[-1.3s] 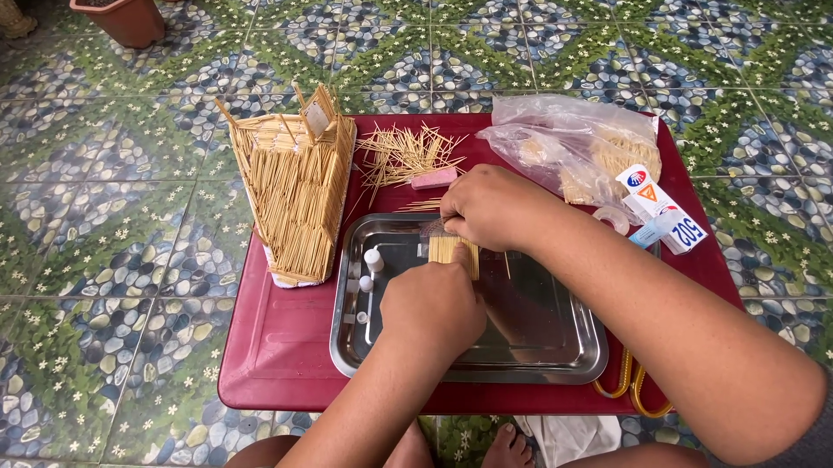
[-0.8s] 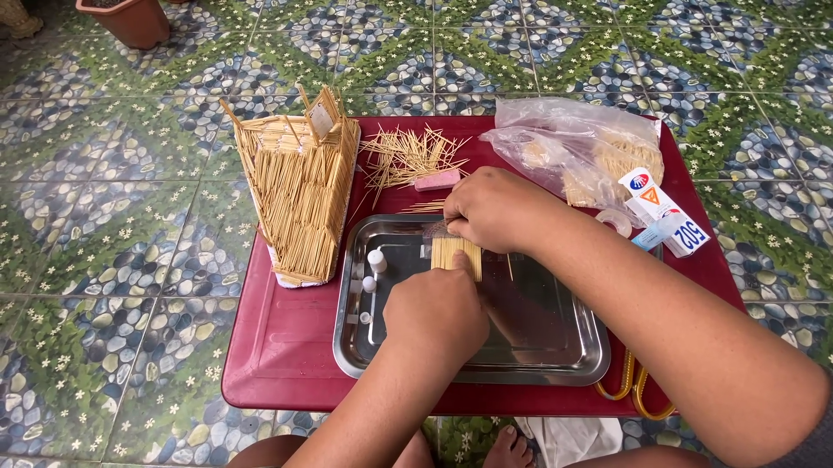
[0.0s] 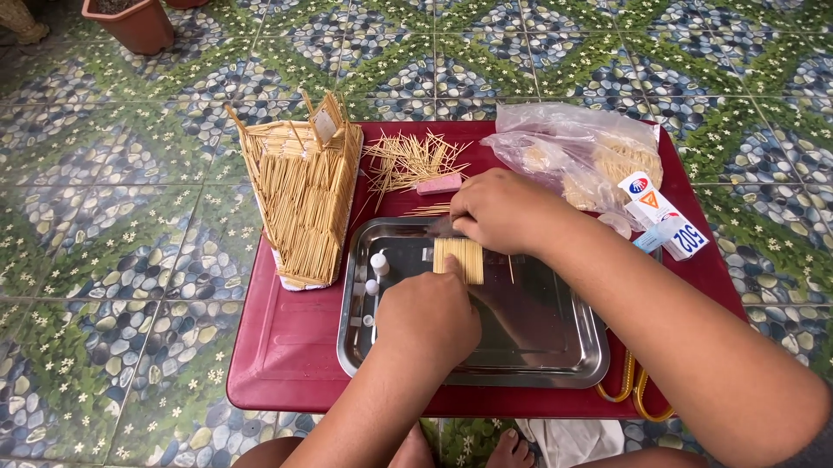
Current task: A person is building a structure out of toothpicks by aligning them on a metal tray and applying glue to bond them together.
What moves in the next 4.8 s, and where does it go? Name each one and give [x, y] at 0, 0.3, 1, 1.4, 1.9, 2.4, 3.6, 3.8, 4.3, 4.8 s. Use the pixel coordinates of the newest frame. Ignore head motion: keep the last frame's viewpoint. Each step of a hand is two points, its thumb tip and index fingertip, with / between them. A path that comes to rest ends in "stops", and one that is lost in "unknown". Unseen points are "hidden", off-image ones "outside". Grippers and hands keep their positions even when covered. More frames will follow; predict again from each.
clear plastic protractor: [449, 226] [474, 214] [485, 223] [447, 232] [437, 242] [436, 241] [499, 226] [548, 281] [563, 255] [557, 259]
left hand: [456, 302]/[444, 262] [452, 308]/[441, 266] [465, 309]/[450, 265] [464, 310]/[451, 268] [468, 303]/[455, 263] [469, 313]/[465, 290] [450, 287]/[455, 242] [458, 290]/[469, 246] [468, 282]/[474, 236] [468, 277]/[469, 245]
right hand: [458, 220]/[467, 226] [489, 213]/[491, 213] [500, 223]/[497, 216] [458, 227]/[463, 227] [449, 236]/[456, 235] [448, 237]/[454, 237] [515, 232]/[513, 231] [556, 271]/[553, 273] [577, 253]/[578, 256] [573, 254]/[572, 260]

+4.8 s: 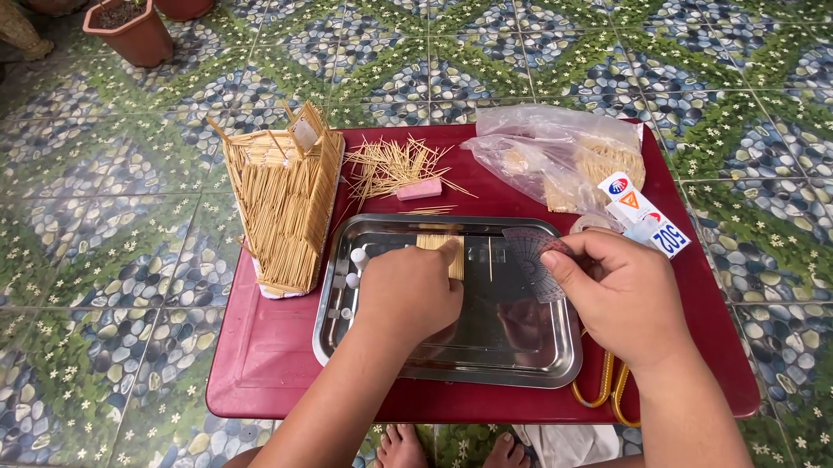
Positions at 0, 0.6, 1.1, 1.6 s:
left hand: [447, 281]/[450, 249] [442, 275]/[446, 230] [439, 282]/[439, 238] [450, 285]/[449, 242]

